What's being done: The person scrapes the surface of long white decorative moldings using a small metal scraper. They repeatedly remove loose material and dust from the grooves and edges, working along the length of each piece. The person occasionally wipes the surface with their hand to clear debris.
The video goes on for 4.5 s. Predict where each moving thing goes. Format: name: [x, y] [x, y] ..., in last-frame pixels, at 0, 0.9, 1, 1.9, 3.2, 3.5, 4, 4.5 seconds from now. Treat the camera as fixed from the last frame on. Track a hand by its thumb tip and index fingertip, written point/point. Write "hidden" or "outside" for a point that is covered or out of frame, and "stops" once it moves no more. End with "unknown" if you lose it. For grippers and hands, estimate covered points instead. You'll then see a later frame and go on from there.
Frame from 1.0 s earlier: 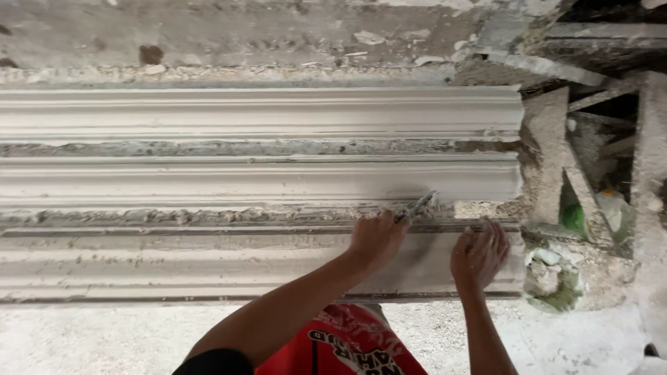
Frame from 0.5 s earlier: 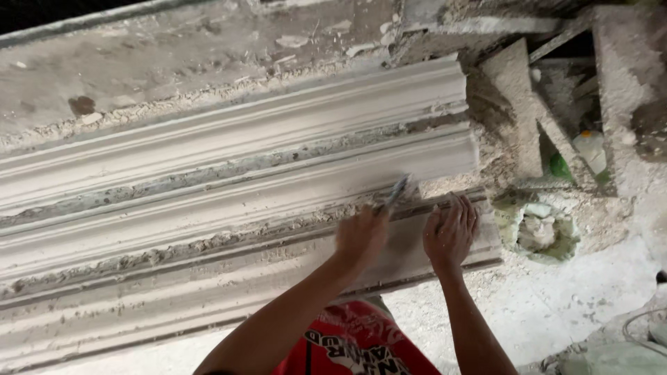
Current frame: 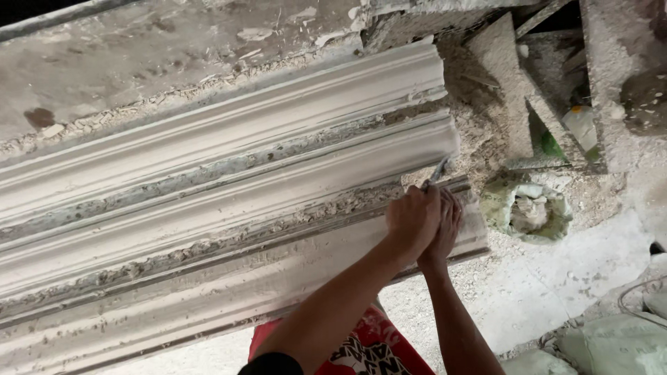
small metal scraper with purple handle: [432, 178] [254, 274] [207, 306] outside outside outside outside outside
left hand: [437, 203]/[430, 194] [250, 300]/[250, 278] [206, 333]/[207, 312] outside outside outside outside outside
right hand: [416, 208]/[433, 194] [434, 188]/[443, 179] [391, 189]/[398, 185] [10, 371]/[21, 363] outside outside outside outside

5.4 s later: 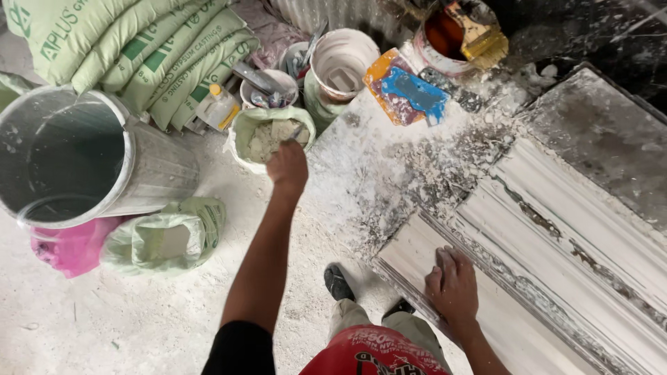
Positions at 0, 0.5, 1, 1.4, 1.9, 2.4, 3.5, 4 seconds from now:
small metal scraper with purple handle: [296, 138] [369, 187] [498, 258] [565, 209] [591, 233] [551, 189] [549, 189] [538, 183]
left hand: [296, 156]/[290, 154] [366, 204]/[355, 175] [500, 271]/[496, 278] [542, 216]/[550, 192] [560, 230]/[556, 223] [528, 189]/[533, 172] [535, 186]/[537, 180] [523, 167]/[534, 181]
right hand: [438, 268]/[442, 250] [441, 266]/[441, 253] [509, 311]/[526, 275] [574, 230]/[568, 214] [603, 245]/[591, 228] [563, 203]/[553, 186] outside outside

